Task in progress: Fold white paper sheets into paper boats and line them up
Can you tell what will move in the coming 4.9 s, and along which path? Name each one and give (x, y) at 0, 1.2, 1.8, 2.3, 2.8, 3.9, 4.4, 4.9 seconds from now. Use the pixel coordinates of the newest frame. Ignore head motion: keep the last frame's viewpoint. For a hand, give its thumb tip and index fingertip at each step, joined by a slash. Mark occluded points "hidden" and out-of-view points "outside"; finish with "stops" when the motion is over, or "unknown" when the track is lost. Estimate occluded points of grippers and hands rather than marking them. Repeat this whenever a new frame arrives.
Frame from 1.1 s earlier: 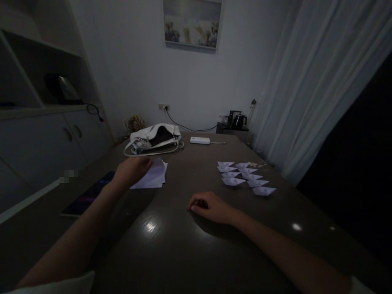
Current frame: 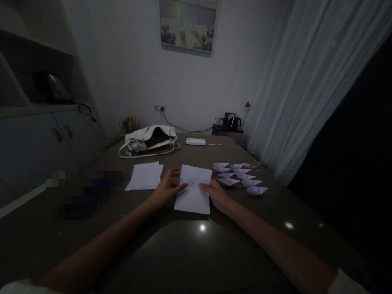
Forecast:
white paper sheet: (194, 189) (190, 184) (188, 185) (188, 186) (191, 188) (191, 190) (189, 196) (187, 201)
left hand: (186, 184)/(180, 169) (186, 181)/(180, 175) (187, 183)/(183, 177) (187, 184)/(183, 177) (188, 186)/(185, 179) (188, 188)/(185, 181) (189, 189)/(187, 191) (190, 192)/(185, 195)
right hand: (199, 185)/(196, 181) (204, 177)/(196, 175) (196, 184)/(195, 182) (196, 186)/(195, 178) (197, 184)/(195, 180) (197, 184)/(195, 181) (195, 190)/(190, 185) (192, 193)/(187, 187)

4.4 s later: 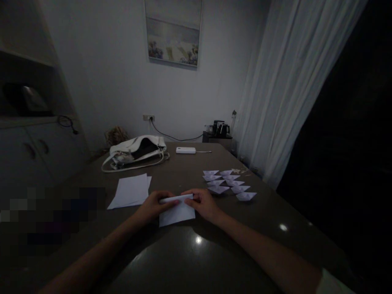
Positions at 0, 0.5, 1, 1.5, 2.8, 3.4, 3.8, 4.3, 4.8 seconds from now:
white paper sheet: (177, 210) (175, 215) (176, 227) (170, 221) (166, 227) (167, 226) (165, 231) (166, 235) (167, 231)
left hand: (179, 201)/(176, 203) (179, 204)/(174, 209) (183, 213)/(178, 218) (178, 209)/(172, 214) (173, 211)/(168, 216) (169, 205)/(165, 209) (172, 209)/(170, 208) (177, 212)/(180, 213) (178, 211)/(181, 211)
right hand: (184, 202)/(180, 196) (181, 206)/(177, 199) (179, 210)/(186, 216) (183, 205)/(189, 212) (180, 216)/(189, 219) (182, 219)/(190, 224) (179, 224)/(189, 230) (179, 229)/(184, 230) (185, 210)/(185, 210)

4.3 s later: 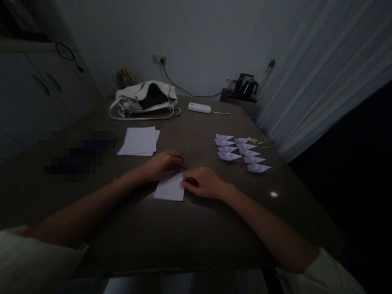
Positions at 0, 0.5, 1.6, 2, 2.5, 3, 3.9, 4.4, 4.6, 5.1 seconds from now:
white paper sheet: (171, 186) (171, 183) (171, 184) (171, 184) (170, 184) (170, 186) (171, 187) (170, 187) (183, 180) (187, 170)
left hand: (182, 169)/(185, 170) (184, 169)/(186, 169) (183, 169)/(186, 168) (183, 169)/(186, 169) (183, 170)/(186, 168) (183, 173)/(185, 174) (183, 172)/(185, 174) (183, 171)/(185, 174) (181, 166)/(187, 167) (181, 169)/(186, 154)
right hand: (183, 184)/(188, 186) (191, 168)/(190, 168) (187, 179)/(188, 178) (185, 185)/(187, 184) (181, 204)/(183, 202) (190, 173)/(190, 172) (194, 167)/(193, 167) (189, 172)/(191, 169) (192, 167)/(192, 164) (192, 170)/(192, 161)

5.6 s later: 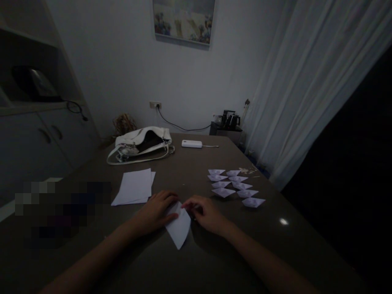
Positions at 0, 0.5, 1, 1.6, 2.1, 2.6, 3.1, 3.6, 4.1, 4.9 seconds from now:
white paper sheet: (178, 224) (169, 221) (176, 222) (178, 219) (177, 213) stops
left hand: (176, 214)/(180, 201) (175, 206)/(179, 204) (178, 204)/(181, 208) (182, 211)/(183, 209) (180, 206)/(180, 209) (181, 210)/(184, 204) (180, 205)/(183, 202) (179, 205)/(183, 202) (178, 202)/(182, 199) (179, 202)/(181, 200)
right hand: (193, 211)/(181, 209) (180, 226)/(178, 225) (184, 217)/(186, 216) (184, 212)/(187, 207) (184, 207)/(183, 210) (185, 208)/(184, 203) (184, 209)/(182, 204) (184, 209)/(182, 205) (185, 204)/(186, 209) (185, 204)/(189, 211)

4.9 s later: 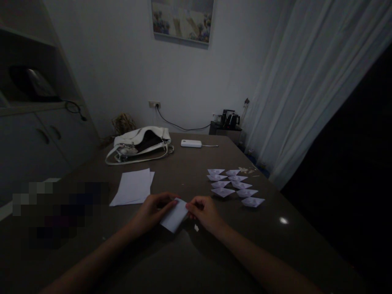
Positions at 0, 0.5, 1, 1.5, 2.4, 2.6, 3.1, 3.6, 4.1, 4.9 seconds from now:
white paper sheet: (175, 216) (174, 212) (174, 213) (175, 214) (174, 212) (175, 212) (175, 215) (175, 213) (175, 213) (173, 208)
left hand: (178, 202)/(181, 200) (176, 200)/(179, 197) (177, 200)/(179, 198) (177, 201)/(179, 197) (177, 200)/(179, 197) (178, 200)/(179, 197) (178, 201)/(180, 198) (177, 200)/(178, 198) (178, 199)/(178, 198) (174, 196)/(174, 190)
right hand: (184, 204)/(188, 211) (186, 202)/(188, 208) (184, 205)/(186, 213) (182, 208)/(186, 217) (179, 214)/(182, 223) (179, 214)/(182, 223) (179, 215)/(181, 224) (178, 218)/(178, 228) (176, 224)/(177, 231) (175, 223)/(179, 231)

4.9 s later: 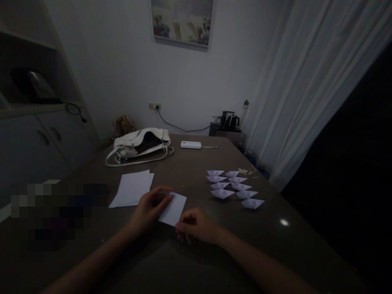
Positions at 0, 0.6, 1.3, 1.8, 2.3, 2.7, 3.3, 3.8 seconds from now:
white paper sheet: (173, 209) (174, 210) (174, 225) stops
left hand: (174, 197)/(173, 191) (173, 199)/(173, 199) (175, 214)/(180, 216) stops
right hand: (175, 225)/(178, 233) (175, 224)/(179, 235) (187, 215)/(187, 215) (185, 217)/(188, 218) (178, 235)/(180, 234) (176, 243)/(179, 241) (178, 232)/(181, 232) (183, 222)/(183, 221)

